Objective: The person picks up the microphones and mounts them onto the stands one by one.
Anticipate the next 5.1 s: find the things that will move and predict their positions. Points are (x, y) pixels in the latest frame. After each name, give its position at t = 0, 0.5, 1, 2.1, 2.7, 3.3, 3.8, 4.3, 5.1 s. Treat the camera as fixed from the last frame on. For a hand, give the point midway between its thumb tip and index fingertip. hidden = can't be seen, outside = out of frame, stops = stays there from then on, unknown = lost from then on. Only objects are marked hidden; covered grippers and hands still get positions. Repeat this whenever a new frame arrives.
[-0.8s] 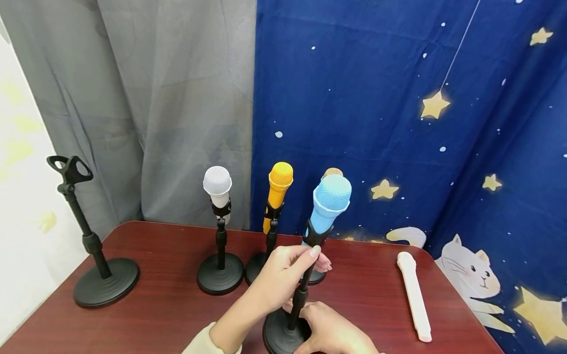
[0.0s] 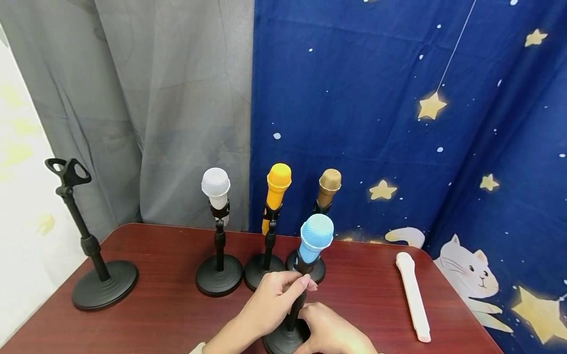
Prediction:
left hand: (308, 286) (306, 293) (304, 293) (311, 297) (302, 294) (302, 297) (303, 300) (307, 294) (308, 297)
right hand: (281, 343) (275, 331) (276, 332) (277, 331) (276, 334) (282, 336) (281, 339) (277, 334) (280, 340)

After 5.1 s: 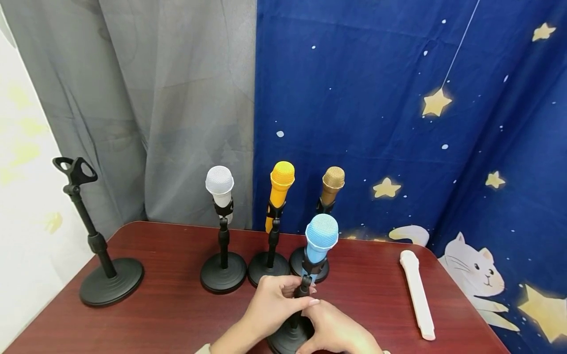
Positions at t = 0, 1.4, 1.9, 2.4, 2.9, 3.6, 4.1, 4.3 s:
blue microphone with black stand: (308, 273) (307, 273) (287, 279) (243, 282) (195, 279) (160, 258) (158, 239) (160, 235)
left hand: (311, 294) (293, 340) (282, 343) (236, 350) (196, 342) (163, 325) (163, 304) (163, 299)
right hand: (283, 337) (287, 343) (269, 349) (237, 350) (194, 346) (162, 326) (161, 304) (160, 297)

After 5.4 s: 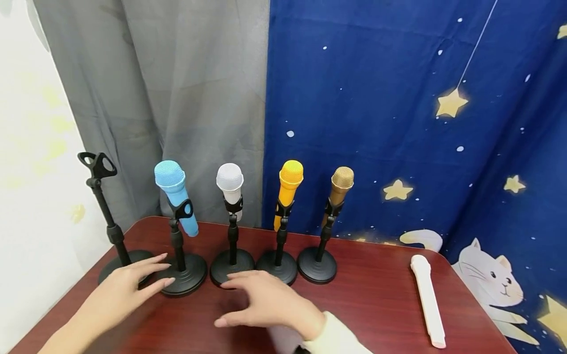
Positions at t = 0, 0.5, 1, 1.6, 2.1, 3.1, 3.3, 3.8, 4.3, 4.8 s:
black microphone stand: (114, 234) (114, 234) (114, 234) (114, 234) (114, 234) (112, 232) (113, 232) (114, 232) (105, 229) (135, 242)
cream-white microphone: (428, 299) (428, 299) (428, 299) (428, 299) (428, 299) (428, 298) (427, 298) (426, 300) (425, 301) (422, 288)
left hand: (167, 275) (131, 251) (84, 237) (92, 225) (100, 219) (118, 216) (116, 217) (111, 218) (103, 212) (139, 222)
right hand: (212, 304) (319, 282) (389, 275) (429, 284) (427, 295) (421, 301) (421, 300) (420, 301) (418, 301) (413, 283)

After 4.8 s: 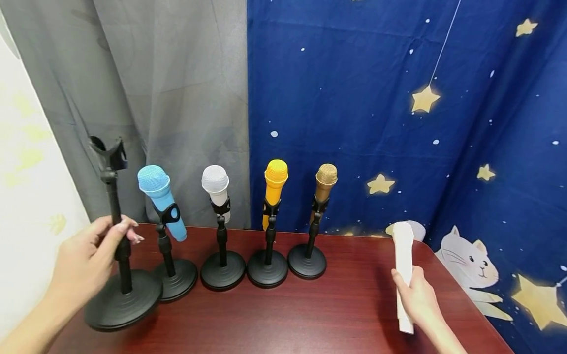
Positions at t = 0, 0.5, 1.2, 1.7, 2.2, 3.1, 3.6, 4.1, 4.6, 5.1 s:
black microphone stand: (121, 248) (204, 266) (290, 288) (312, 296) (319, 301) (322, 299) stops
cream-white microphone: (405, 275) (394, 266) (370, 231) (377, 226) (388, 216) (369, 197) (357, 203) (343, 210) stops
left hand: (125, 228) (208, 248) (300, 278) (323, 292) (328, 299) (328, 301) (329, 301) stops
right hand: (398, 272) (381, 259) (364, 228) (369, 224) (370, 217) (346, 200) (336, 206) (323, 212) (315, 215) (315, 218)

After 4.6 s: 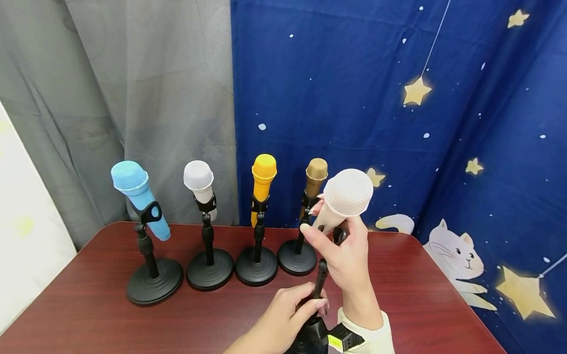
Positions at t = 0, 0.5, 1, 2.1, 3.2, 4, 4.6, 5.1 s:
cream-white microphone: (335, 210) (333, 211) (330, 213) (328, 216) (327, 217) (327, 217) (327, 217) (324, 235)
right hand: (306, 214) (306, 218) (302, 221) (301, 220) (294, 328) (289, 343) stops

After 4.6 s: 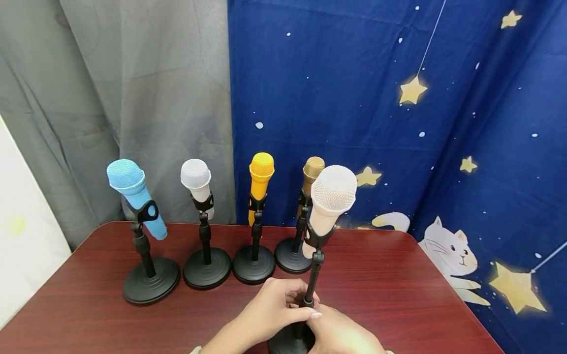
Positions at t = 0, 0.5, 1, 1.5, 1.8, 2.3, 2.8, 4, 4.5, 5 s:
cream-white microphone: (324, 214) (321, 233) (315, 254) stops

